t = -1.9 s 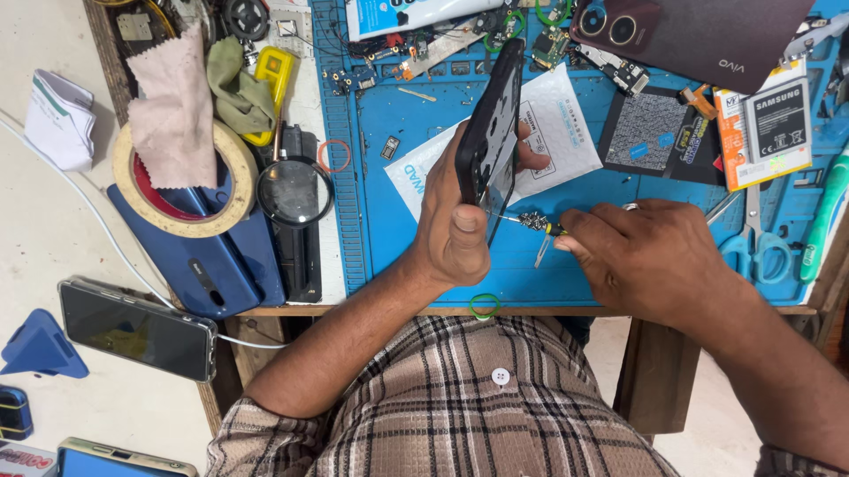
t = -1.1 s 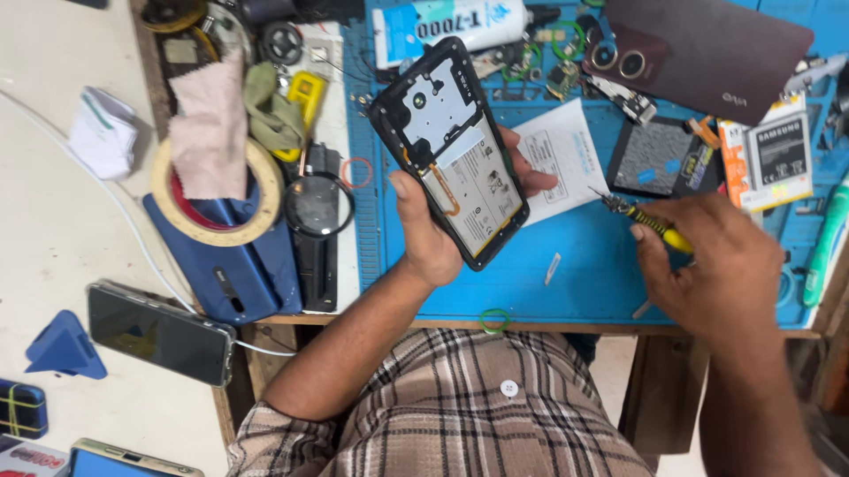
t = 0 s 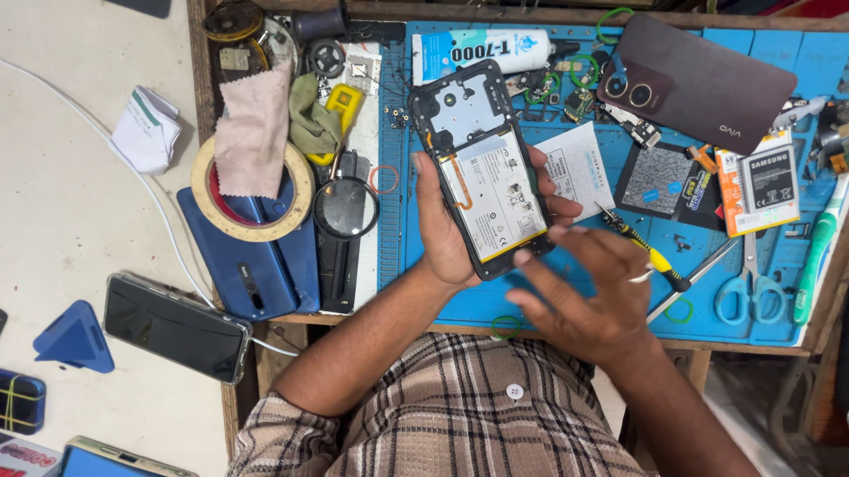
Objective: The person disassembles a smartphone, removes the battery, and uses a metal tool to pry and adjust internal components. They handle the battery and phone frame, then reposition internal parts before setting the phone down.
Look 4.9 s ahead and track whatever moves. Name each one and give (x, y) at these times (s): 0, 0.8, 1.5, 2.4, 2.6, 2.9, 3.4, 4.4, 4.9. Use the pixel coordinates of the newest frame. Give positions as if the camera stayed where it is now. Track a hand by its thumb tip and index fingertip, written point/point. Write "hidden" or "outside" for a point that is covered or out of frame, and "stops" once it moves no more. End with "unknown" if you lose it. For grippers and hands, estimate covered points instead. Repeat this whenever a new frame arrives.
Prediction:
black smartphone with back cover removed: (482, 170) (478, 170) (540, 167) (553, 164) (539, 167) (539, 176) (544, 177) (535, 159) (533, 160)
left hand: (407, 155)/(535, 160) (399, 148)/(531, 159) (573, 253)/(505, 141) (507, 192)/(504, 135) (512, 173)/(502, 137) (503, 158)/(498, 136) (509, 158)/(505, 140) (527, 164)/(520, 133) (535, 182)/(506, 128)
right hand: (507, 291)/(518, 259) (514, 285)/(529, 264) (538, 251)/(552, 204) (610, 226)/(560, 194) (606, 208)/(555, 181) (604, 213)/(552, 166) (604, 219)/(559, 162) (564, 212)/(581, 196) (574, 222)/(584, 197)

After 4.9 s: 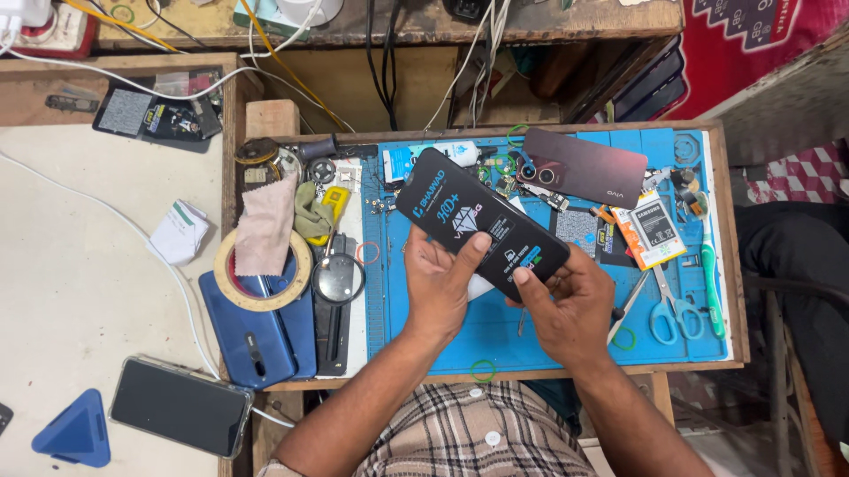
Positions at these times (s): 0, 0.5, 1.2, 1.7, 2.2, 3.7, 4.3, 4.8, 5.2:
black smartphone with back cover removed: (483, 225) (484, 230) (496, 241) (575, 221) (555, 263) (516, 272) (515, 275) (519, 271) (507, 267)
white printed screen packet: (486, 265) (486, 265) (486, 265) (486, 258) (467, 267) (499, 247) (492, 249) (496, 249) (503, 241)
left hand: (486, 236)/(461, 206) (491, 247)/(458, 211) (508, 265)/(477, 225) (493, 283)/(459, 219) (493, 284)/(475, 234) (512, 285)/(509, 261) (513, 284)/(510, 266) (507, 284)/(506, 260) (505, 269)/(505, 244)
right hand: (520, 268)/(525, 251) (528, 280)/(529, 263) (533, 286)/(535, 269) (590, 271)/(590, 242) (557, 292)/(568, 264) (547, 271)/(549, 256) (544, 273)/(550, 260) (575, 261)/(568, 237) (510, 294)/(511, 259)

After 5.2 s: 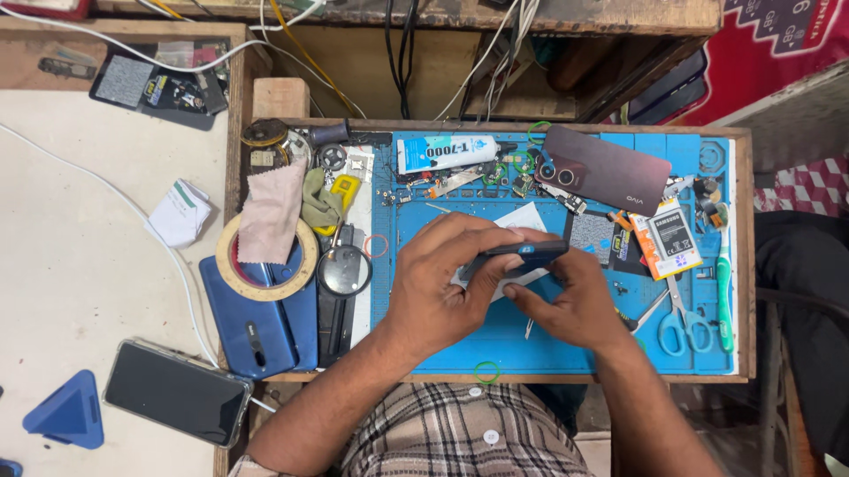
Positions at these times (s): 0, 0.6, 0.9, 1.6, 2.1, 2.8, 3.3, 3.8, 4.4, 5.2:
black smartphone with back cover removed: (515, 260) (537, 260) (531, 280) (527, 301) (476, 264) (471, 264) (457, 259) (459, 261) (456, 258) (459, 282)
metal tweezers: (647, 313) (647, 313) (647, 313) (647, 313) (647, 313) (647, 313) (647, 313) (647, 313) (647, 313) (626, 321)
white printed screen packet: (515, 232) (479, 264) (485, 267) (460, 286) (467, 269) (486, 247) (522, 229) (526, 229) (524, 229) (533, 258)
left hand: (516, 260)/(517, 235) (533, 257)/(531, 218) (544, 267)/(544, 206) (509, 263)/(545, 244) (455, 226)/(490, 182) (414, 199)/(502, 197) (409, 202)/(486, 199) (411, 203)/(484, 203) (411, 197)/(490, 211) (444, 206)/(506, 241)
right hand: (514, 287)/(517, 252) (525, 288)/(521, 259) (552, 277)/(527, 236) (596, 269)/(483, 267) (539, 251)/(485, 257) (547, 277)/(532, 282) (672, 293)/(674, 291) (578, 327)/(566, 305) (667, 325)/(642, 305) (659, 320)/(645, 301)

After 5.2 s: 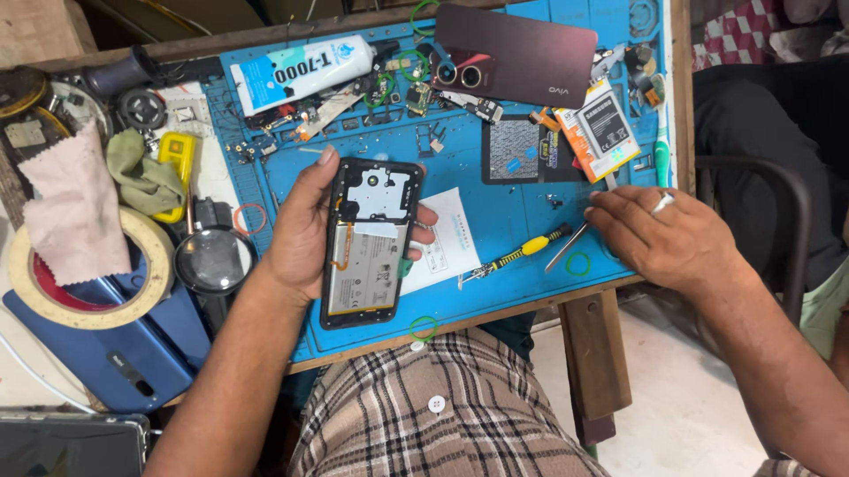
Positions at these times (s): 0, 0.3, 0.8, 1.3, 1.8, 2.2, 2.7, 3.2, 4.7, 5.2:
black smartphone with back cover removed: (370, 244) (360, 243) (342, 268) (330, 293) (377, 268) (380, 255) (374, 275) (384, 273) (383, 282) (395, 271)
metal tweezers: (573, 241) (633, 234) (481, 301) (519, 215) (556, 236) (572, 216) (531, 276) (530, 279) (512, 207) (514, 328)
white printed screen packet: (427, 244) (402, 252) (384, 266) (333, 292) (311, 307) (225, 329) (225, 329) (225, 329) (370, 296) (408, 269)
left hand: (325, 150)/(421, 176) (322, 151)/(408, 185) (313, 177)/(393, 204) (363, 224)/(387, 243) (442, 228)/(428, 228) (434, 249)/(409, 209) (418, 311)/(395, 221) (421, 305)/(349, 208) (372, 340)/(352, 242) (445, 309)/(431, 220)
right hand: (610, 225)/(594, 208) (615, 241)/(605, 232) (466, 293)/(474, 255) (516, 231)/(524, 210) (570, 245)/(553, 243) (565, 232)/(554, 233) (508, 262)/(522, 259) (507, 264)/(518, 257) (521, 213)/(500, 183) (507, 316)/(500, 300)

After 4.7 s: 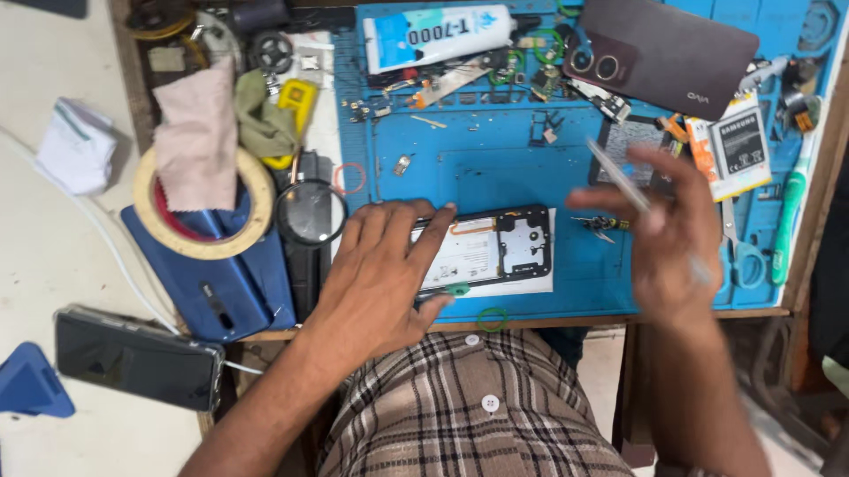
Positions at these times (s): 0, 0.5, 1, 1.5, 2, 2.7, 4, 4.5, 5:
metal tweezers: (643, 205) (591, 327) (581, 330) (585, 317) (585, 323) (583, 301) (580, 291) (577, 288) (567, 277)
white printed screen packet: (467, 268) (484, 251) stops
left hand: (445, 307)/(450, 205) (524, 293)/(536, 198) (520, 296)/(541, 202) (520, 293)/(540, 201) (533, 289)/(539, 198) (532, 286)/(535, 201) (531, 288)/(536, 200) (528, 285)/(536, 200) (531, 278)/(536, 198)
right hand: (655, 215)/(631, 173) (584, 313)/(582, 295) (572, 308)/(569, 291) (571, 292)/(570, 276) (571, 299)/(572, 289) (567, 270)/(566, 258) (562, 256)/(562, 249) (560, 252)/(558, 242) (546, 247)/(545, 237)

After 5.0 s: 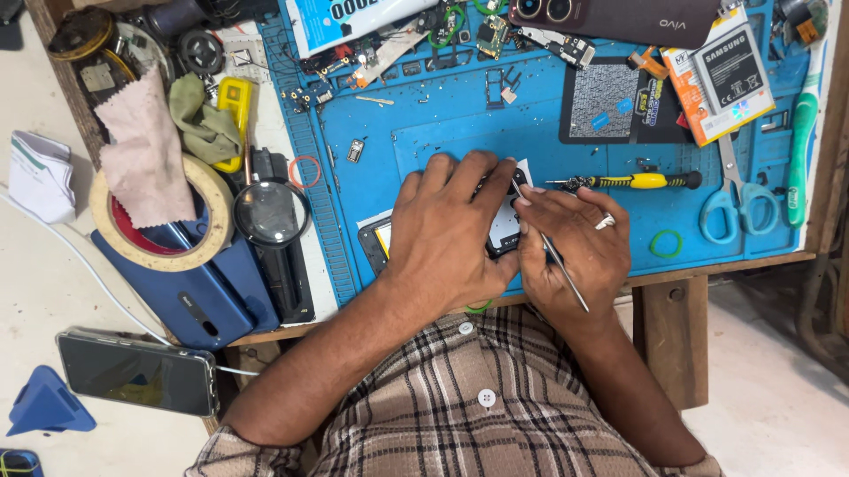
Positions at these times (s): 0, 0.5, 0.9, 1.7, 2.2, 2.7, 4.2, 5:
black smartphone with back cover removed: (451, 224) (451, 221) (451, 225) (457, 224) (454, 233) (440, 241) (373, 238) (378, 233)
metal tweezers: (549, 246) (553, 252) (555, 254) (648, 261) (619, 254) (566, 266) stops
left hand: (512, 251)/(507, 164) (514, 239)/(510, 164) (519, 237)/(512, 165) (522, 267)/(515, 165) (448, 287)/(415, 158) (415, 306)/(387, 200) (257, 210)/(376, 109) (262, 202)/(381, 125)
right hand: (525, 216)/(522, 206) (533, 215)/(532, 200) (536, 216)/(534, 202) (628, 218)/(632, 209) (614, 273)/(648, 272) (581, 258)/(601, 230) (566, 235)/(584, 234) (559, 221)/(555, 201)

